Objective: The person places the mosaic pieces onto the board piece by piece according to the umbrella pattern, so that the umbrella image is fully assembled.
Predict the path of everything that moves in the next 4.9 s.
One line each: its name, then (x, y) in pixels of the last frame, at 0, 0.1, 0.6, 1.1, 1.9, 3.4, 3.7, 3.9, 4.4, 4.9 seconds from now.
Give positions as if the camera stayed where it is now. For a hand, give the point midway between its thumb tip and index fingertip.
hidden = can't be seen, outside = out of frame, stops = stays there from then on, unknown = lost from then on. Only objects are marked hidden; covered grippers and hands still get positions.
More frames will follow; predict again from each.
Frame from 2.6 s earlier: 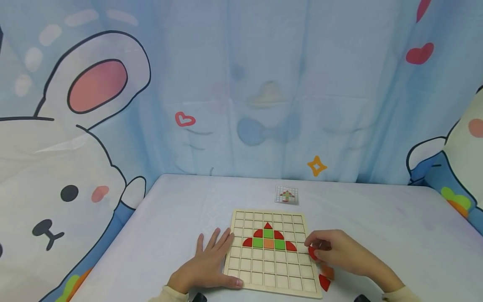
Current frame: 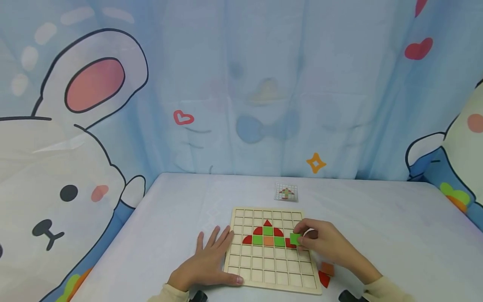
green square tile: (295, 239) (294, 239) (280, 240) (272, 248) (268, 252) stops
right hand: (307, 235) (305, 234) (292, 235) (285, 242) (282, 246) (316, 248) (331, 253) (332, 257) (329, 264) (334, 261)

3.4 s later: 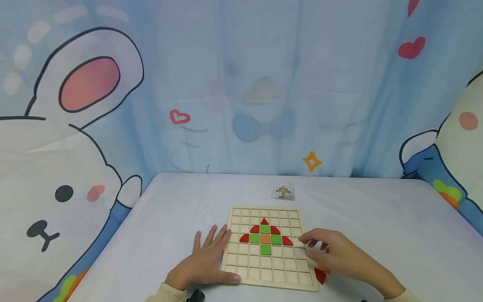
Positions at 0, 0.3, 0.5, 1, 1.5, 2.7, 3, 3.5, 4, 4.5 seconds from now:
orange square tile: (324, 266) (324, 266) (324, 266) (323, 264) hidden (287, 255) (275, 258) (267, 261) stops
right hand: (312, 245) (327, 250) (328, 254) (325, 261) (330, 258) (295, 248) (285, 251) (276, 254) stops

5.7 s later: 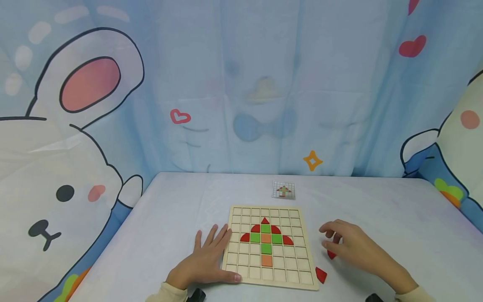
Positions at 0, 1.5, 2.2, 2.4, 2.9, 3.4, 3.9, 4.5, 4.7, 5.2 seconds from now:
red quarter-circle tile: (331, 253) (318, 241) (288, 253) (278, 262) (267, 271) stops
right hand: (330, 236) (326, 238) (300, 251) (291, 257) (280, 266) (278, 267) (278, 266) (279, 268) (280, 268) (308, 259)

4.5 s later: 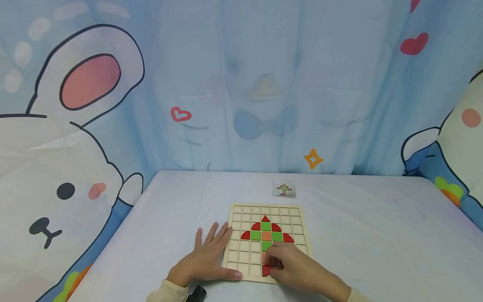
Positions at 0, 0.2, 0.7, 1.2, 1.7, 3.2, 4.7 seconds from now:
red quarter-circle tile: (321, 274) (321, 274) (321, 274) (321, 274) (321, 271) (280, 249) hidden
right hand: (280, 266) (281, 266) (309, 257) (329, 264) (329, 266) (287, 244) unknown

